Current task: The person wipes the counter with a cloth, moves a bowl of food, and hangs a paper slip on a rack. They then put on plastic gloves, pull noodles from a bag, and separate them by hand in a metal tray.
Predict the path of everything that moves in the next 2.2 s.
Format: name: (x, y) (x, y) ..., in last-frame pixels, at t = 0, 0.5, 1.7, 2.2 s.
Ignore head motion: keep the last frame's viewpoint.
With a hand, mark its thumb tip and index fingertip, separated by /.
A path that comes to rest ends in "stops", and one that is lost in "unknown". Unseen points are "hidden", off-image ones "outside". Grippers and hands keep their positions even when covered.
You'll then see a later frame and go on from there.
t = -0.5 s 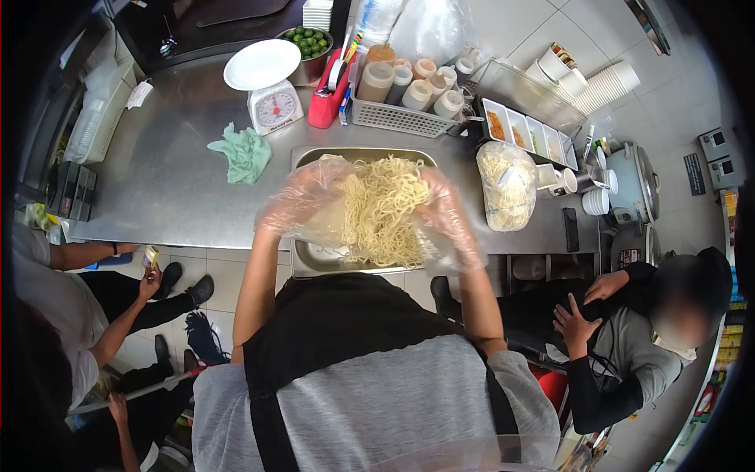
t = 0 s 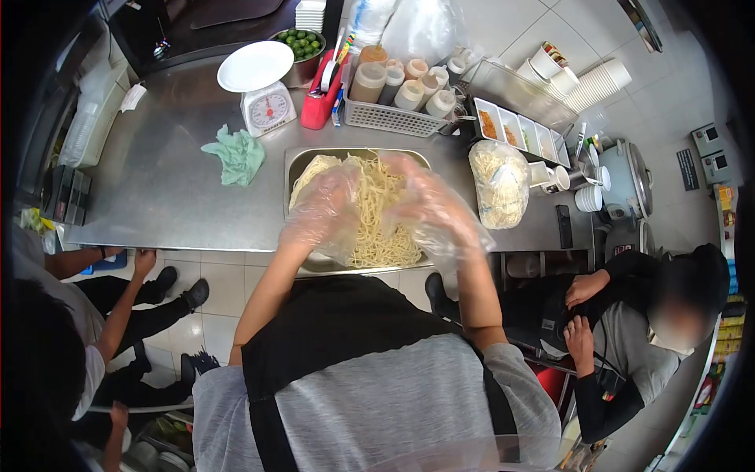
loose bunch of yellow noodles: (377, 210) (383, 203) (389, 192) (383, 196)
left hand: (351, 210)/(355, 173) (355, 203)/(359, 175) (371, 204)/(374, 170) (351, 194)/(352, 170)
right hand: (402, 196)/(388, 165) (390, 234)/(395, 217) (389, 207)/(393, 171) (422, 207)/(413, 182)

